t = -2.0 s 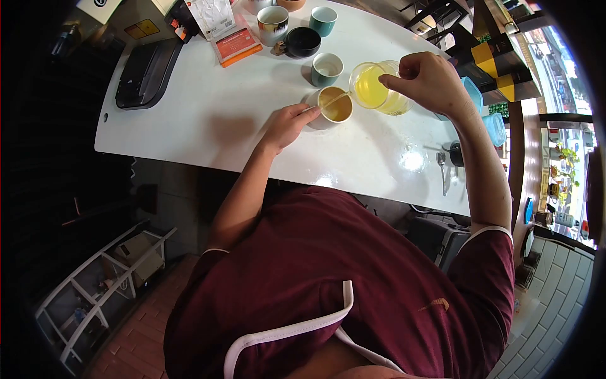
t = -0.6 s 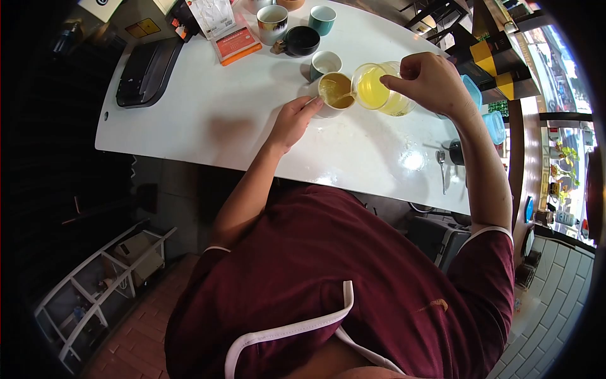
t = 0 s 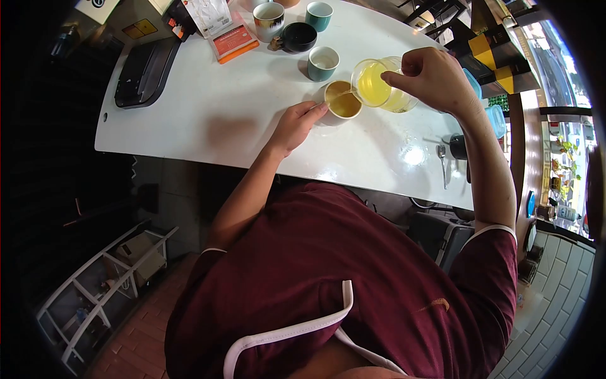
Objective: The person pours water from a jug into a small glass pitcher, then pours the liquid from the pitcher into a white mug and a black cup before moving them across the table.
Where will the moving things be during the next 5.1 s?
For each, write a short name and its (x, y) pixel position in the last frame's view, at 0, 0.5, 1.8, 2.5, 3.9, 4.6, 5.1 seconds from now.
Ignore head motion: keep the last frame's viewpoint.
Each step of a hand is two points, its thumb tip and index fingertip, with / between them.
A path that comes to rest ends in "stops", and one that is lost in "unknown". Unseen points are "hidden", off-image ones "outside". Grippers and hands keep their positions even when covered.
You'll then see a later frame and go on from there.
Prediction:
glass pitcher: (382, 84) (394, 94) (402, 109) (402, 106) (401, 105) (403, 107) (398, 108)
white mug: (340, 102) (339, 104) (358, 111) (363, 119) (356, 117) (356, 113) (352, 105)
left hand: (327, 103)/(325, 118) (320, 104)/(324, 117) (343, 111)/(347, 124) (347, 117)/(348, 130) (338, 115)/(342, 125) (336, 111)/(341, 126) (336, 106)/(340, 118)
right hand: (391, 78)/(414, 79) (401, 85)/(430, 92) (409, 101)/(438, 109) (409, 101)/(432, 103) (408, 96)/(436, 106) (409, 98)/(437, 106) (404, 98)/(433, 106)

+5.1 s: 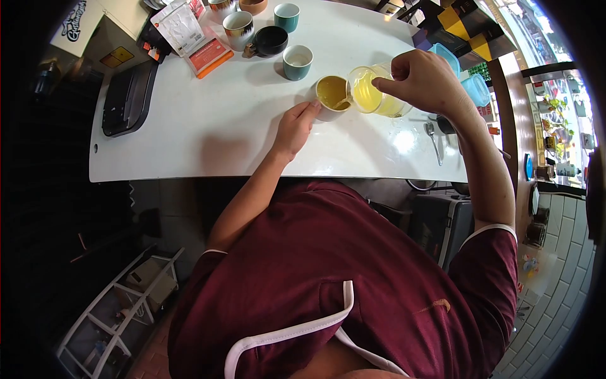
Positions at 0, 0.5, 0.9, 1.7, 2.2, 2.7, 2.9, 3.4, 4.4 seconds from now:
glass pitcher: (376, 91) (374, 88) (382, 92) (378, 95) (359, 98) (354, 104) (358, 103) (372, 90) (418, 103)
white mug: (332, 97) (343, 105) (336, 105) (341, 115) (314, 112) (260, 109) (252, 104) (259, 88) (261, 89)
left hand: (316, 100)/(323, 111) (329, 104)/(335, 113) (317, 103)/(323, 115) (321, 113)/(327, 124) (293, 112)/(303, 123) (243, 115)/(246, 128) (237, 109)/(238, 124) (243, 96)/(244, 112) (257, 40)/(257, 50)
right hand: (380, 79)/(410, 82) (379, 79)/(404, 76) (385, 82)/(415, 85) (382, 90)/(404, 83) (368, 89)/(400, 96) (392, 103)/(390, 113) (398, 105)/(395, 117) (408, 91)/(407, 104) (447, 110)/(446, 125)

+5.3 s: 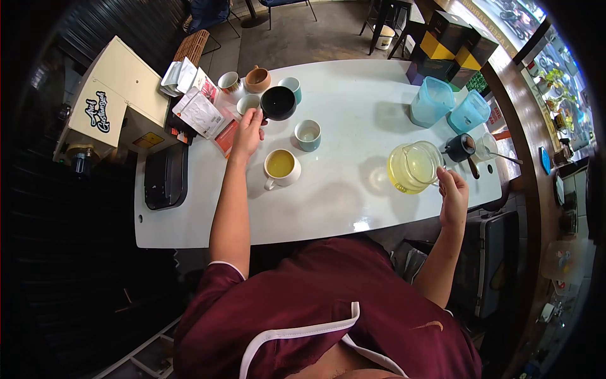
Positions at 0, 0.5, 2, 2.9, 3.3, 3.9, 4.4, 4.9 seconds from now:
glass pitcher: (415, 167) (407, 175) (384, 120) (356, 130) (349, 135) (351, 132) (354, 133) (362, 134)
black cup with wooden handle: (277, 103) (252, 91) (319, 171) (322, 169) (323, 166) (329, 166) (339, 168) (331, 168)
left hand: (260, 108)/(267, 114) (221, 104)/(237, 108) (299, 186)/(307, 203) (305, 182)/(315, 195) (310, 177)/(318, 191) (318, 177)/(326, 189) (328, 177)/(334, 191) (321, 181)/(329, 194)
right hand: (441, 166)/(441, 180) (435, 173)/(435, 187) (400, 99)/(420, 107) (363, 117)/(383, 104) (352, 123)/(369, 103) (352, 126)/(363, 100) (352, 124)/(366, 101) (359, 124)/(373, 102)

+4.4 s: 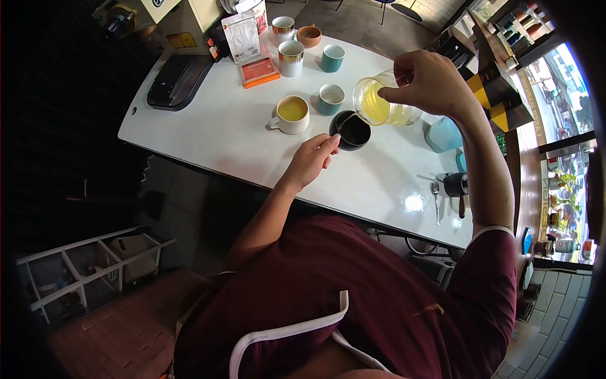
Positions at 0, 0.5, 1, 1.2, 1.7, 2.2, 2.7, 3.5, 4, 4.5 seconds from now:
glass pitcher: (383, 100) (389, 105) (388, 110) (391, 113) (384, 115) (386, 114) (382, 118) (369, 115) stops
left hand: (336, 134)/(335, 150) (330, 132)/(330, 150) (340, 135)/(339, 151) (334, 134)/(334, 152) (341, 139)/(340, 157) (337, 142)/(334, 159) (328, 138)/(328, 154) (330, 137)/(329, 154) (326, 136)/(327, 152) (325, 141)/(324, 158)
right hand: (387, 90)/(406, 81) (392, 94)/(411, 86) (391, 100)/(411, 91) (392, 102)/(411, 92) (387, 108)/(403, 94) (388, 106)/(404, 93) (383, 110)/(402, 99) (372, 108)/(390, 95) stops

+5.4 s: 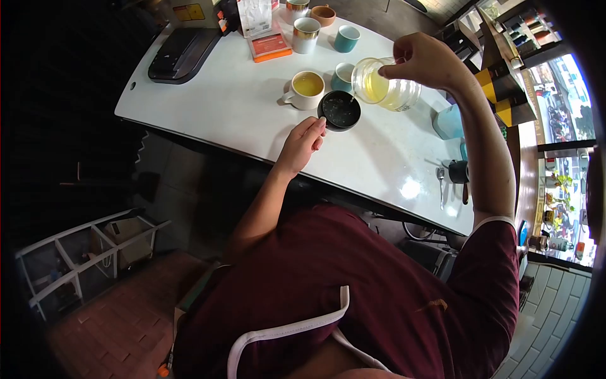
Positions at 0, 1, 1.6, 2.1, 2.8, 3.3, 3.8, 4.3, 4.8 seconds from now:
glass pitcher: (383, 83) (332, 67) (328, 69) (329, 68) (338, 58) (331, 82) (329, 80) (329, 78) (335, 66)
black cup with wooden handle: (339, 111) (253, 126) (247, 131) (250, 131) (265, 120) (307, 108) (312, 104) (317, 101) (288, 114)
left hand: (321, 117)/(324, 133) (235, 142)/(247, 155) (230, 147)/(241, 158) (232, 147)/(243, 158) (245, 134)/(254, 148) (285, 113)/(290, 128) unknown
right hand: (384, 70)/(405, 63) (325, 58)/(333, 44) (321, 59)/(326, 46) (322, 58)/(329, 46) (335, 47)/(351, 35) (332, 73)/(344, 55) (337, 74)/(339, 58) (340, 71)/(343, 55) (332, 55)/(347, 40)

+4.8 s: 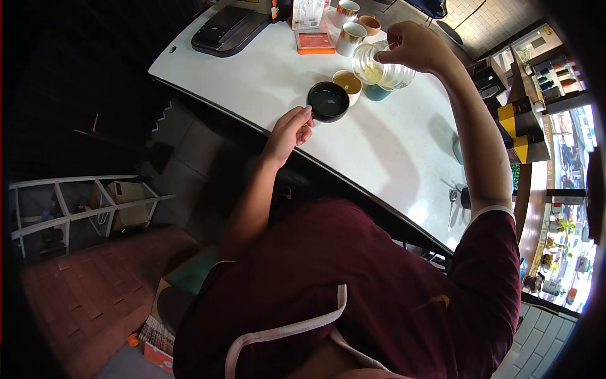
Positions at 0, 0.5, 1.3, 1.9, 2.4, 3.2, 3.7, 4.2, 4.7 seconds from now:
glass pitcher: (381, 66) (363, 67) (360, 52) (417, 96) (439, 152) (444, 162) stops
black cup with wooden handle: (328, 101) (285, 110) (282, 99) (321, 98) (368, 125) (398, 138) (401, 135) (413, 125) (414, 122)
left hand: (306, 107)/(309, 122) (265, 120)/(272, 134) (262, 106)/(267, 122) (295, 99)/(296, 113) (345, 122)/(343, 135) (381, 133)/(378, 145) (385, 132)/(383, 142) (401, 125)/(396, 137) (390, 120)/(383, 126)
right hand: (380, 56)/(394, 47) (366, 65)/(370, 54) (364, 69)/(369, 58) (429, 90)/(440, 109) (454, 156)/(445, 169) (458, 169)/(448, 181) (451, 188)/(461, 194) (448, 193)/(452, 197) (434, 176)/(438, 180)

